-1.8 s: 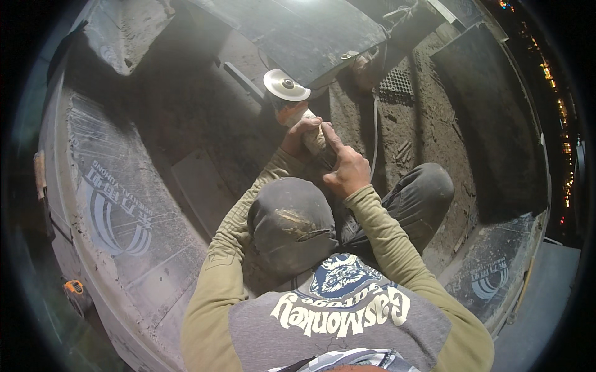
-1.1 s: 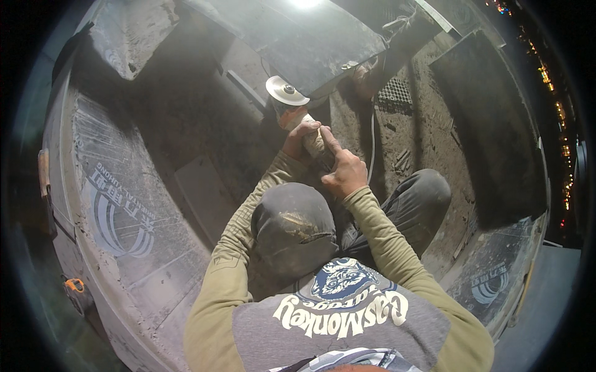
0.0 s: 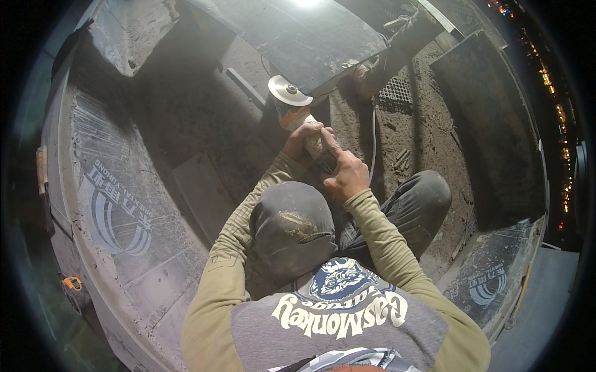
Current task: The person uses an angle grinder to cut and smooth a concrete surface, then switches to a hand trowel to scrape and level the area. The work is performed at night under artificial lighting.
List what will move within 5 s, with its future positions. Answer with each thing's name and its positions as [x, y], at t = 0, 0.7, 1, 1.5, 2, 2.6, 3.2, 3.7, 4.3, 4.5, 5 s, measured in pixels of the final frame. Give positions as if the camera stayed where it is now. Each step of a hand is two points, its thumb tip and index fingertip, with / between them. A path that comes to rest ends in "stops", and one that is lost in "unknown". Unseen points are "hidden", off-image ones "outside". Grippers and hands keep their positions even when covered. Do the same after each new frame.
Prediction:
angle grinder: [302, 122] [275, 122] [260, 70] outside outside outside outside hidden hidden hidden hidden
orange and black tape measure: [74, 289] [74, 289] [74, 289] [74, 289] [74, 289] [74, 289] hidden hidden hidden hidden [100, 279]
left hand: [317, 126]/[322, 125] [289, 123]/[298, 123] [280, 92]/[292, 91] [344, 172]/[328, 147] [303, 148]/[290, 139] [433, 95]/[413, 71] [234, 371]/[227, 360] outside [386, 371]/[375, 362] outside [114, 281]/[96, 268]
right hand: [330, 179]/[326, 131] [317, 178]/[306, 126] [306, 118]/[302, 67] [309, 28]/[308, 5] [301, 7]/[305, 4] outside outside outside unknown

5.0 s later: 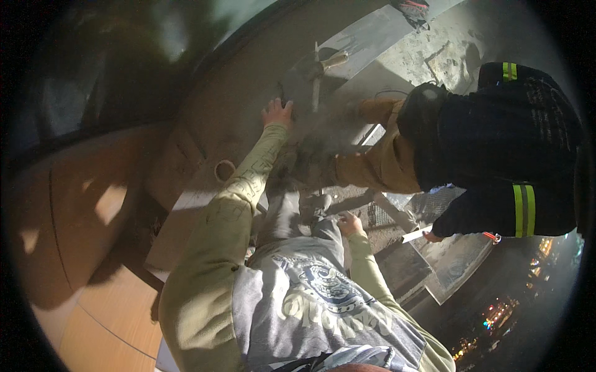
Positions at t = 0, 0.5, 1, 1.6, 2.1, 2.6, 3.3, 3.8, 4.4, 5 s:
wooden-handled putty knife: [326, 63] [330, 58] [329, 79] [330, 213] [324, 301] [343, 314] [317, 325] [315, 339] [327, 339] [324, 343]
steel putty knife: hidden hidden hidden hidden [340, 280] [362, 301] [366, 308] [350, 318] [338, 317] [339, 316]
orange and black tape measure: [282, 110] [266, 132] [266, 133] [266, 133] hidden hidden hidden hidden hidden hidden
left hand: [285, 120]/[286, 103] [263, 153]/[261, 133] [261, 198]/[261, 185] [294, 197]/[305, 187] [332, 282]/[348, 282] [357, 299]/[363, 296] [365, 308]/[366, 303] [354, 319]/[354, 315] [335, 320]/[335, 315] [335, 320]/[336, 314]
right hand: [338, 219]/[339, 212] [337, 70]/[333, 55] [339, 92]/[342, 86] [308, 219]/[320, 202] [324, 299]/[329, 293] [328, 316]/[337, 312] [316, 322]/[316, 321] [320, 340]/[313, 339] [328, 340]/[325, 338] [326, 343]/[322, 341]

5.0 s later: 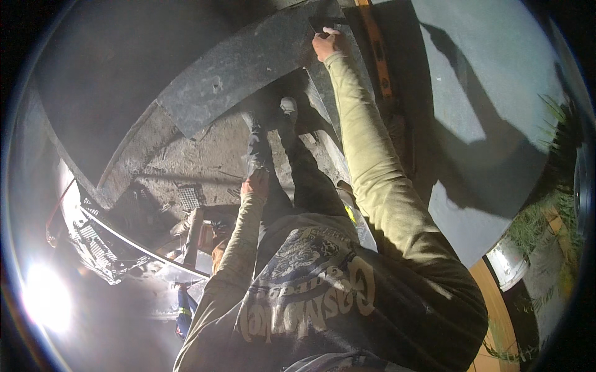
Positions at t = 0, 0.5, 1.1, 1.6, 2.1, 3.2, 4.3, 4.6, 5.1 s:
wooden-handled putty knife: [321, 28] [338, 15] [280, 85] [322, 74] [280, 26] [303, 46] [326, 51] [324, 31] [314, 64]
steel putty knife: [255, 167] [244, 165] [252, 102] [259, 112] [229, 82] [230, 76] [238, 87] [267, 154] [267, 162]
left hand: [266, 174]/[262, 171] [254, 168]/[250, 166] [268, 107]/[276, 106] [284, 116]/[283, 116] [239, 88]/[220, 92] [244, 85]/[224, 88] [246, 99]/[231, 102] [275, 159]/[257, 155] [280, 167]/[255, 166]
right hand: [314, 40]/[321, 36] [334, 23]/[350, 16] [289, 127]/[290, 121] [320, 78]/[315, 79] [278, 26]/[274, 38] [293, 53]/[309, 40] [320, 50]/[321, 41] [320, 42]/[322, 34] [314, 68]/[318, 59]

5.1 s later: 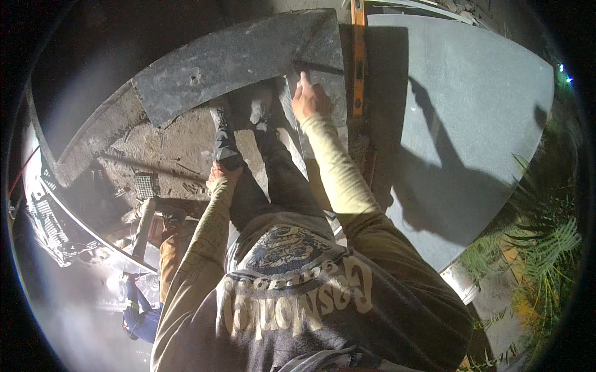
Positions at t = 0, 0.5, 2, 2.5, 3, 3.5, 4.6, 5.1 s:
wooden-handled putty knife: [302, 73] [301, 79] [289, 76] [317, 44] [320, 47] [330, 26] [326, 32] [329, 24]
steel putty knife: [229, 162] [229, 164] [222, 160] [224, 152] [223, 154] [224, 150] stops
right hand: [300, 78]/[306, 70] [299, 87]/[306, 78] [287, 76]/[284, 83] [309, 43]/[309, 49] [316, 44]/[316, 51] [327, 33]/[325, 41] [322, 35]/[322, 38] [321, 33]/[321, 37]

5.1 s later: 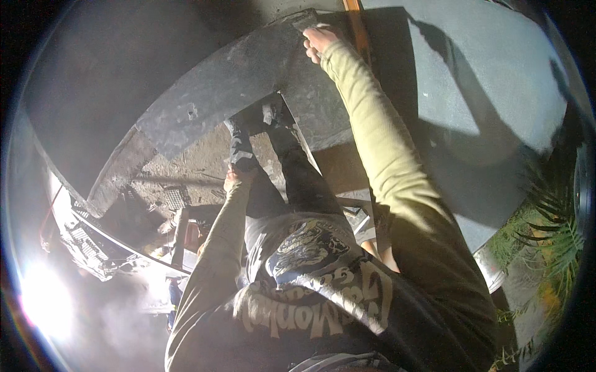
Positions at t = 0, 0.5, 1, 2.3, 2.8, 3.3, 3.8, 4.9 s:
wooden-handled putty knife: [306, 26] [311, 36] [311, 33] [309, 39] [310, 44] [306, 41] [320, 29] [305, 48]
right hand: [301, 38]/[302, 42] [308, 39]/[308, 48] [307, 37]/[310, 39] [308, 43]/[309, 47] [307, 45]/[311, 49] [305, 50]/[307, 54] [320, 34]/[325, 30] [316, 51]/[321, 43]

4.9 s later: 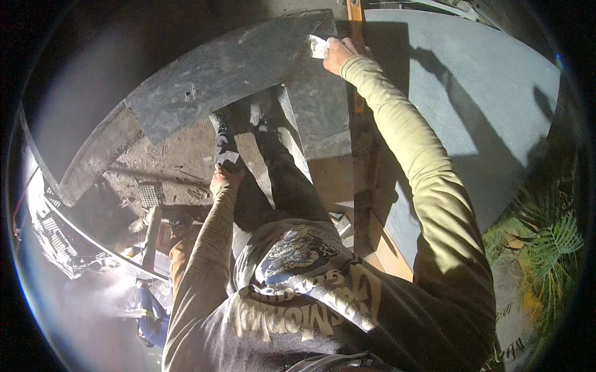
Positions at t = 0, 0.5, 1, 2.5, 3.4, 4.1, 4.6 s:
wooden-handled putty knife: [320, 47] [341, 33] [343, 18] [335, 68] [292, 65] [318, 42] hidden
steel putty knife: [227, 161] [227, 160] [225, 162] [225, 158] [146, 149] [154, 163] hidden
left hand: [244, 172]/[220, 167] [243, 172]/[220, 168] [240, 173]/[216, 167] [239, 172]/[215, 166] [154, 160]/[144, 159] [156, 174]/[149, 175] [153, 216]/[149, 220]
right hand: [331, 51]/[336, 45] [338, 49]/[342, 43] [339, 26]/[349, 25] [327, 72]/[323, 74] [273, 81]/[289, 69] [299, 56]/[312, 52] [325, 47]/[333, 43]

